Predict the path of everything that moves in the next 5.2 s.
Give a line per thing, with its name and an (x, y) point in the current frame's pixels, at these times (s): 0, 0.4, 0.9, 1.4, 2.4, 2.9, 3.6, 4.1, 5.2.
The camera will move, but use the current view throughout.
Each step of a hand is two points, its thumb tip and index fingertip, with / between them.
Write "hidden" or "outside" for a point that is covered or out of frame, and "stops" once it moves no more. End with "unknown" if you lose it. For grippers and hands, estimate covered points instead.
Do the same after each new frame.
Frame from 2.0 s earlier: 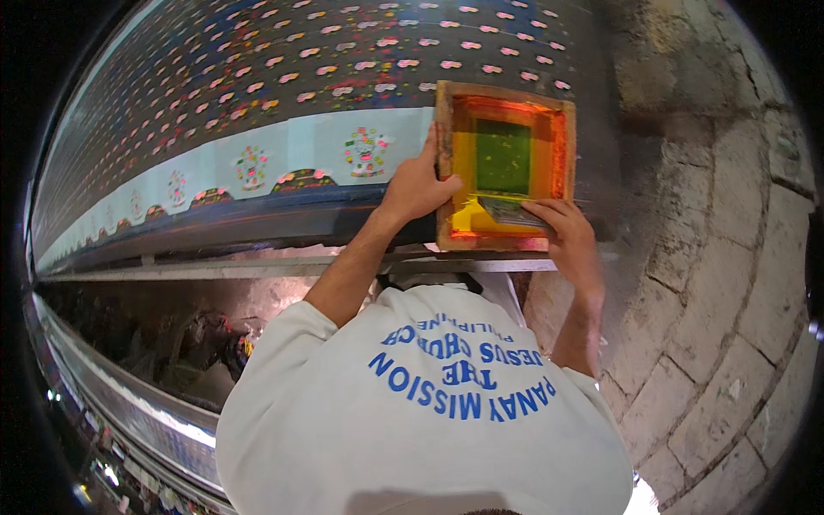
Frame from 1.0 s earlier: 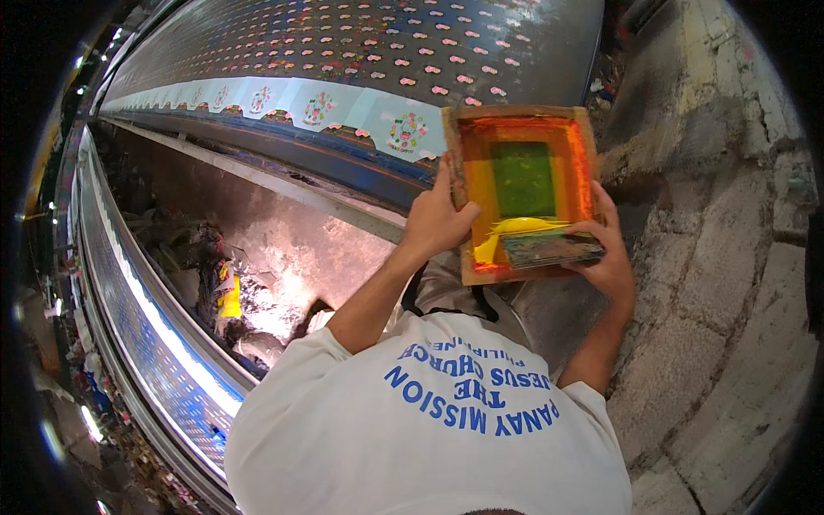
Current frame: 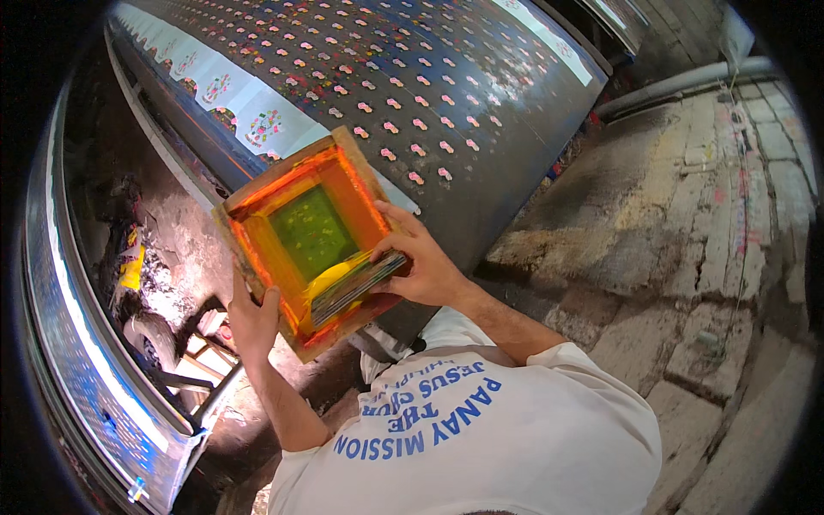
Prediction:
wooden screen printing frame: (317, 242) (368, 166) (519, 76) (572, 66) (608, 49) (600, 30) (595, 39) (598, 80) (554, 51)
paint-stained squeegee: (357, 287) (422, 209) (556, 107) (591, 99) (619, 73) (619, 50) (609, 45) (609, 68) (562, 37)
left hand: (268, 290)/(232, 255) (312, 227)/(269, 197) (473, 91)/(444, 60) (538, 62)/(519, 31) (591, 44)/(574, 22) (592, 36)/(573, 16) (607, 63)/(595, 57) (614, 108)/(614, 121) (569, 73)/(566, 89)
right hand: (375, 289)/(376, 263) (439, 208)/(438, 181) (563, 116)/(566, 98) (597, 109)/(600, 93) (625, 82)/(624, 67) (624, 54)/(618, 42) (610, 43)/(604, 38) (602, 58)/(600, 56) (555, 28)/(556, 28)

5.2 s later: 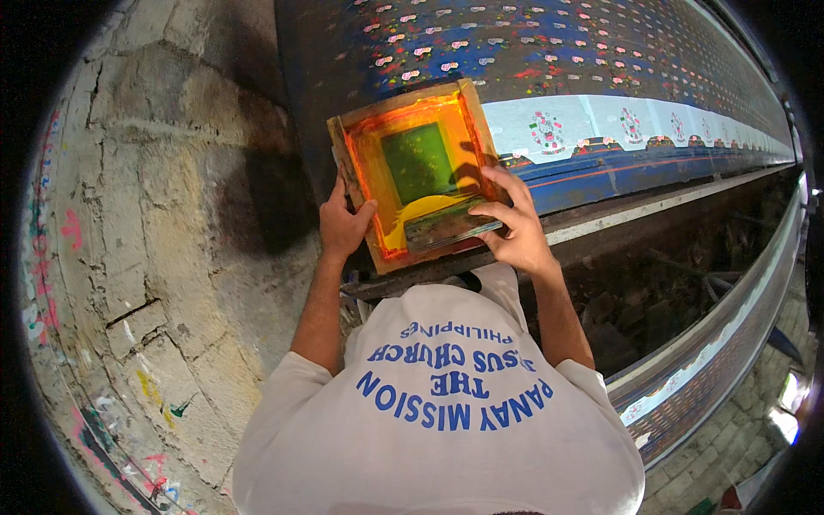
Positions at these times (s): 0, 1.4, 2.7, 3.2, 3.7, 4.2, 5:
wooden screen printing frame: (420, 173) (418, 175) (454, 166) (542, 143) (540, 146) (535, 146) (546, 149)
paint-stained squeegee: (452, 224) (420, 190) (471, 212) (557, 183) (559, 186) (540, 132) (551, 128)
left hand: (371, 199)/(345, 164) (362, 191)/(345, 163) (400, 195)/(360, 157) (490, 162)/(460, 118) (488, 168)/(456, 126) (496, 165)/(459, 120) (508, 167)/(466, 123)
right hand: (480, 230)/(475, 211) (447, 191)/(416, 183) (493, 233)/(473, 204) (573, 199)/(562, 176) (577, 193)/(564, 174) (561, 140)/(540, 126) (582, 141)/(557, 119)

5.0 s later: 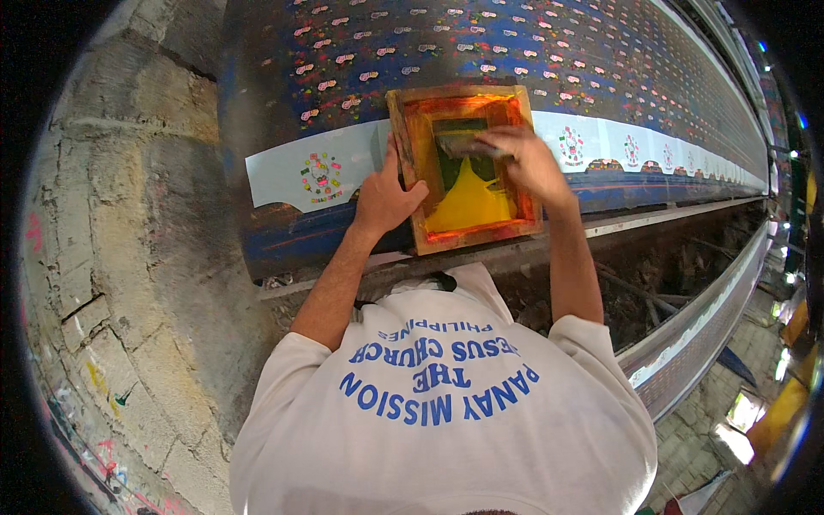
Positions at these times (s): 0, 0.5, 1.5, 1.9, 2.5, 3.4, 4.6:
wooden screen printing frame: (466, 167) (469, 164) (566, 156) (554, 154) (560, 156) (588, 153) (613, 155)
paint-stained squeegee: (474, 145) (483, 206) (583, 191) (574, 122) (576, 162) (601, 190) (634, 148)
left hand: (421, 184)/(384, 134) (419, 183)/(385, 134) (521, 170)/(502, 126) (523, 167)/(506, 122) (529, 169)/(503, 121) (550, 165)/(527, 114) (595, 165)/(574, 125)
right hand: (508, 162)/(482, 136) (513, 227)/(492, 201) (595, 205)/(590, 186) (588, 134)/(579, 119) (596, 169)/(583, 152) (614, 204)/(607, 186) (643, 156)/(635, 144)

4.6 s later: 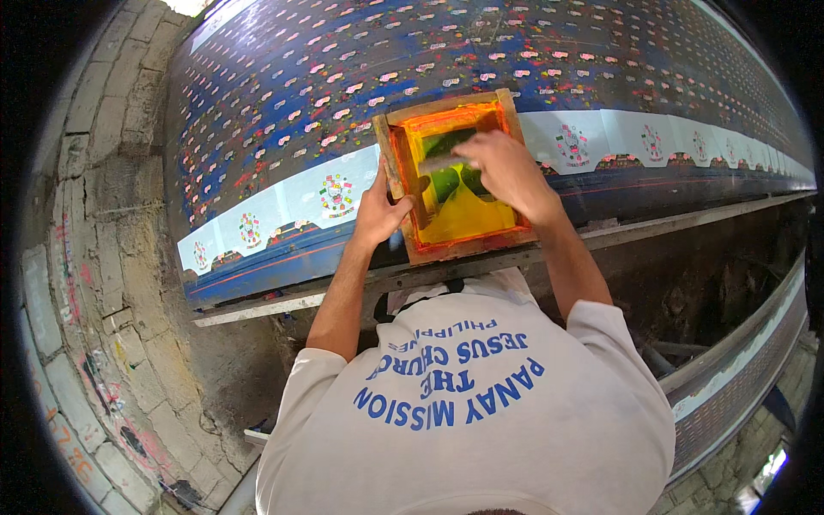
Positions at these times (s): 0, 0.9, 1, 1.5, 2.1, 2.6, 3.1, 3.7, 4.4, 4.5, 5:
wooden screen printing frame: (457, 175) (462, 174) (461, 174) (452, 175) (541, 157) (559, 156) (558, 158) (563, 158) (567, 159) (567, 158) (617, 149)
paint-stained squeegee: (456, 158) (450, 127) (456, 142) (466, 207) (557, 193) (577, 189) (565, 130) (574, 194) (584, 192) (584, 193) (635, 183)
left hand: (409, 200)/(379, 160) (417, 198)/(383, 155) (417, 199)/(382, 157) (414, 197)/(381, 159) (491, 181)/(455, 137) (512, 177)/(481, 138) (520, 175)/(486, 134) (522, 158)/(489, 137) (529, 168)/(492, 139) (528, 174)/(490, 138) (577, 168)/(544, 121)
right hand: (479, 164)/(457, 151) (476, 131)/(457, 119) (483, 148)/(461, 136) (494, 222)/(472, 202) (575, 211)/(561, 189) (592, 211)/(578, 186) (582, 139)/(566, 124) (599, 195)/(576, 183) (609, 204)/(588, 185) (609, 207)/(588, 187) (652, 198)/(639, 177)

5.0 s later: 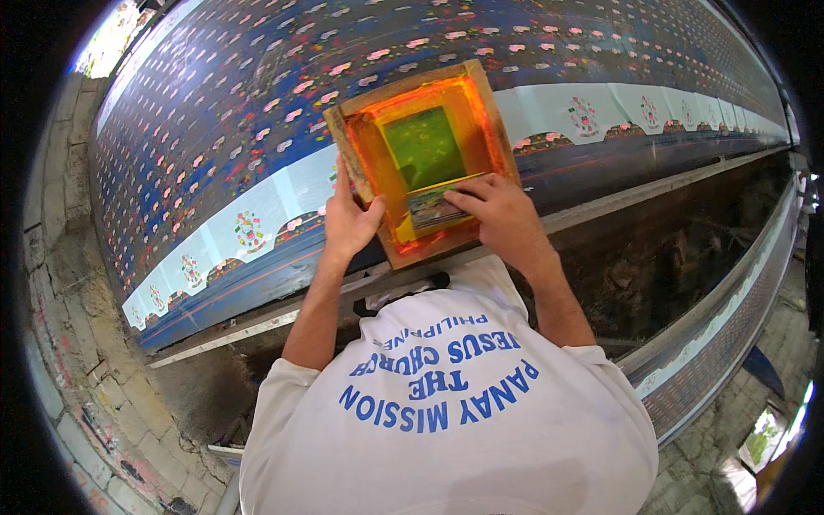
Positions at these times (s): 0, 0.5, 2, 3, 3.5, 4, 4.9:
wooden screen printing frame: (425, 161) (473, 149) (480, 149) (558, 131) (575, 128) (564, 129) (578, 131)
paint-stained squeegee: (447, 202) (495, 191) (477, 103) (576, 171) (596, 166) (572, 95) (578, 98)
left hand: (379, 197)/(335, 153) (424, 180)/(385, 140) (438, 176)/(394, 139) (513, 155)/(470, 104) (534, 146)/(498, 105) (538, 145)/(501, 110) (538, 135)/(509, 114)
right hand: (480, 214)/(451, 194) (517, 207)/(497, 184) (502, 113)/(483, 99) (596, 188)/(581, 163) (609, 184)/(598, 160) (589, 104)/(574, 93) (602, 110)/(583, 93)

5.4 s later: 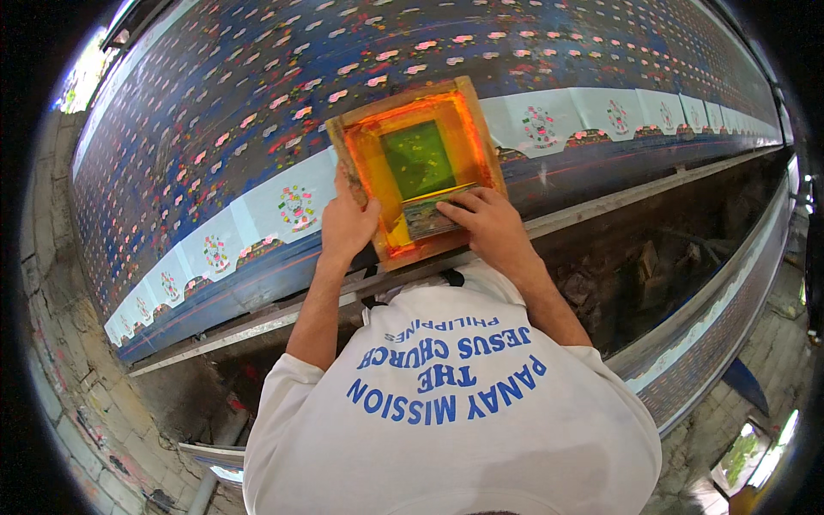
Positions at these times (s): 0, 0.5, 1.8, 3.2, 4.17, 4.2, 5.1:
wooden screen printing frame: (418, 171) (518, 136) (533, 140) (577, 127) (596, 128) (596, 126) (607, 129)
paint-stained squeegee: (442, 214) (541, 179) (550, 175) (592, 162) (602, 96) (600, 94) (611, 106)
left hand: (373, 198)/(333, 165) (467, 161)/(429, 120) (494, 157)/(451, 123) (541, 146)/(504, 100) (578, 140)/(551, 101) stops
right hand: (472, 225)/(442, 205) (563, 197)/(546, 172) (573, 180)/(550, 162) (610, 181)/(598, 156) (616, 109)/(604, 95) (615, 106)/(602, 93) (625, 113)/(612, 102)

